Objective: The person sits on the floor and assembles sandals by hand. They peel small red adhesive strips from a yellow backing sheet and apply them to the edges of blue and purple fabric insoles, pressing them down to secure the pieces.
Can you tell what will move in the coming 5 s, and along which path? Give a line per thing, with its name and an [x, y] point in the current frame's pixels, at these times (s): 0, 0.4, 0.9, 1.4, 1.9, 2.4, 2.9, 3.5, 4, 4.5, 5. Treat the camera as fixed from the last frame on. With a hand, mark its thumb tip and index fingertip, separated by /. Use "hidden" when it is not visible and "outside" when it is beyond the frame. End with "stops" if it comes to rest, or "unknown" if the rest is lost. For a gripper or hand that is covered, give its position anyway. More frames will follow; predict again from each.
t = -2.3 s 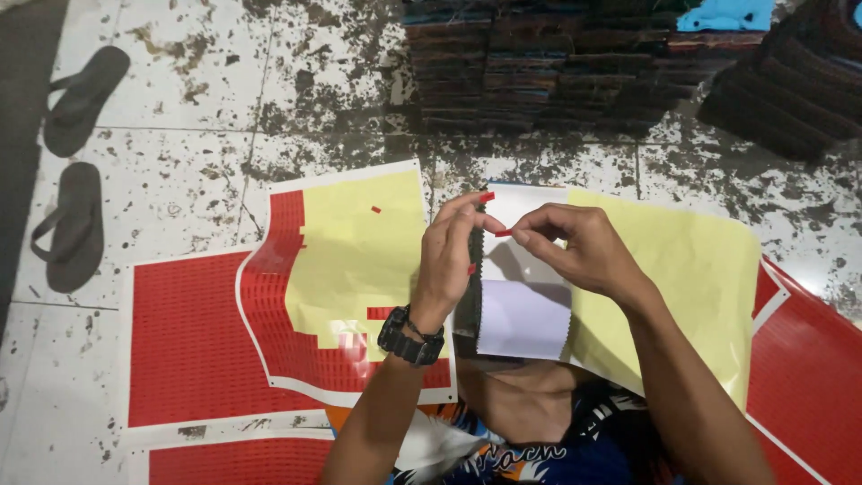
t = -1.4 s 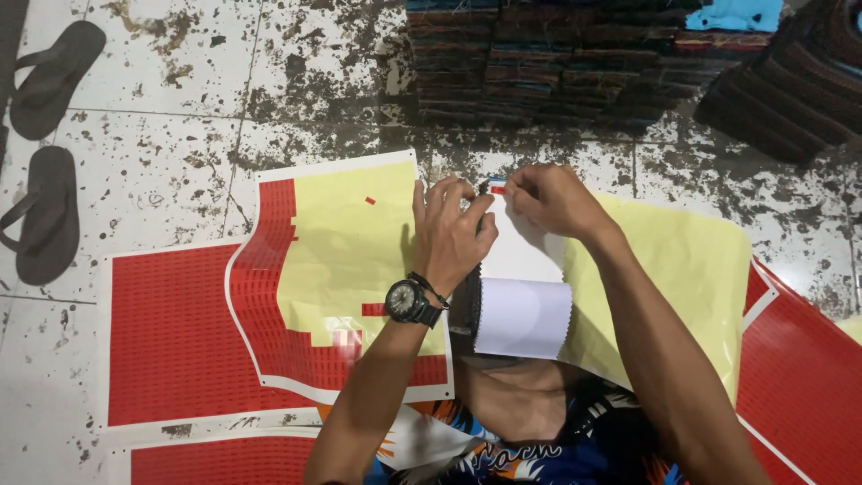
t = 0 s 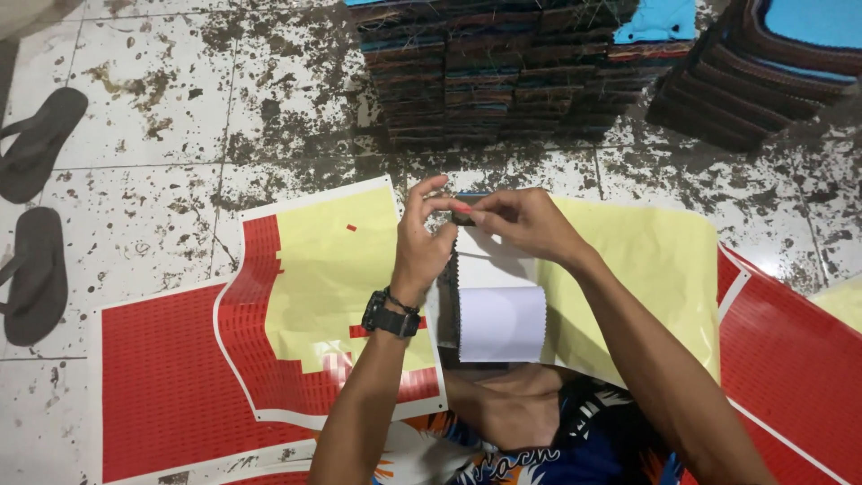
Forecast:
small red adhesive strip: hidden hidden hidden hidden hidden [470, 220] [461, 206] [461, 203] hidden hidden hidden
left hand: [447, 233]/[445, 178] [453, 224]/[454, 219] [450, 231]/[457, 220] [451, 234]/[463, 212] [429, 216]/[417, 174] [442, 219]/[442, 179] [456, 226]/[453, 214] [449, 231]/[455, 211] [424, 214]/[434, 183] [438, 213]/[440, 178] [443, 213]/[450, 186]
right hand: [474, 222]/[471, 215] [478, 215]/[477, 213] [470, 211]/[471, 212] [488, 206]/[488, 197] [496, 236]/[494, 232] [477, 225]/[473, 221] [471, 209]/[469, 209] [482, 204]/[480, 182] [488, 206]/[495, 210] [479, 229]/[476, 227] [475, 230]/[476, 225]

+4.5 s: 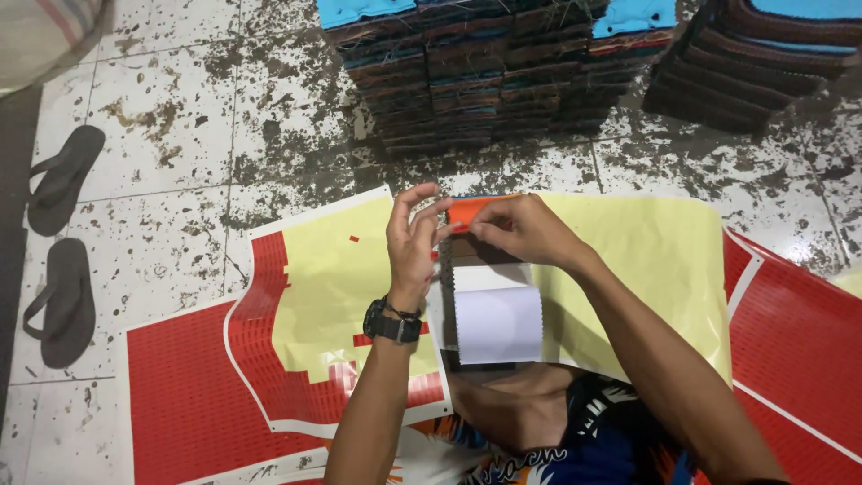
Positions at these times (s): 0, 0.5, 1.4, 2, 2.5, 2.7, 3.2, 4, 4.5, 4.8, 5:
small red adhesive strip: [461, 228] [465, 225] [462, 212] hidden hidden hidden [455, 206] hidden hidden hidden hidden
small red adhesive strip: hidden hidden hidden hidden [459, 232] [467, 209] [469, 179] [454, 209] stops
left hand: [432, 221]/[432, 186] [437, 220]/[442, 193] [453, 237]/[455, 218] [424, 213]/[419, 189] [451, 186]/[447, 173] [441, 207]/[441, 207] [453, 213]/[449, 197] [447, 229]/[448, 228] [437, 230]/[445, 217] stops
right hand: [474, 234]/[471, 232] [471, 235]/[472, 229] [473, 217]/[476, 213] [486, 225]/[490, 228] [465, 240]/[461, 239] [477, 220]/[472, 218] [475, 201]/[471, 182] [461, 212]/[460, 215] [452, 213]/[455, 213] [466, 218]/[466, 211] [469, 206]/[467, 187]

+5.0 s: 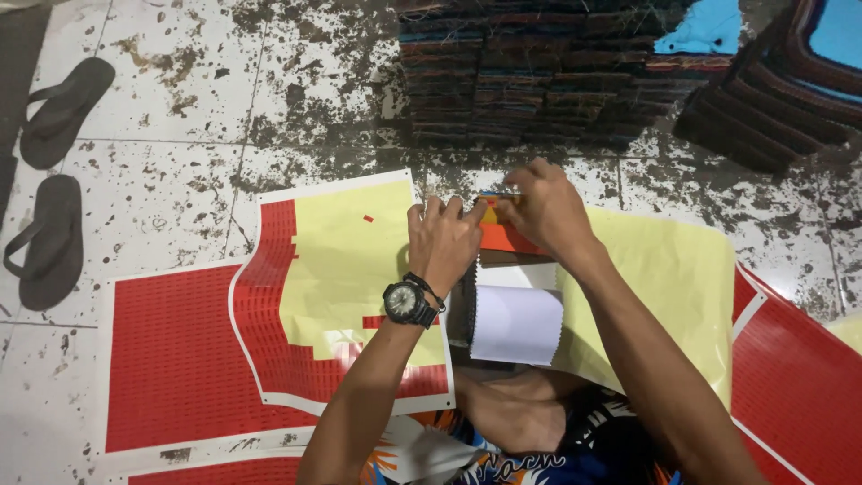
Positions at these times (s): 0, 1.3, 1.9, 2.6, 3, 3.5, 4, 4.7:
small red adhesive strip: hidden [495, 236] [499, 213] [488, 206] [488, 204] [490, 206] hidden hidden
left hand: [472, 224]/[483, 205] [496, 166]/[515, 168] [481, 211]/[478, 204] [481, 229]/[480, 215] [477, 230]/[485, 214] [477, 230]/[482, 209] [473, 233]/[488, 225] [469, 215]/[489, 221]
right hand: [505, 205]/[507, 185] [503, 240]/[499, 237] [508, 218]/[504, 218] [494, 213]/[497, 218] [494, 210]/[497, 213] [515, 220]/[519, 216] [529, 285]/[515, 244] [531, 240]/[517, 237]

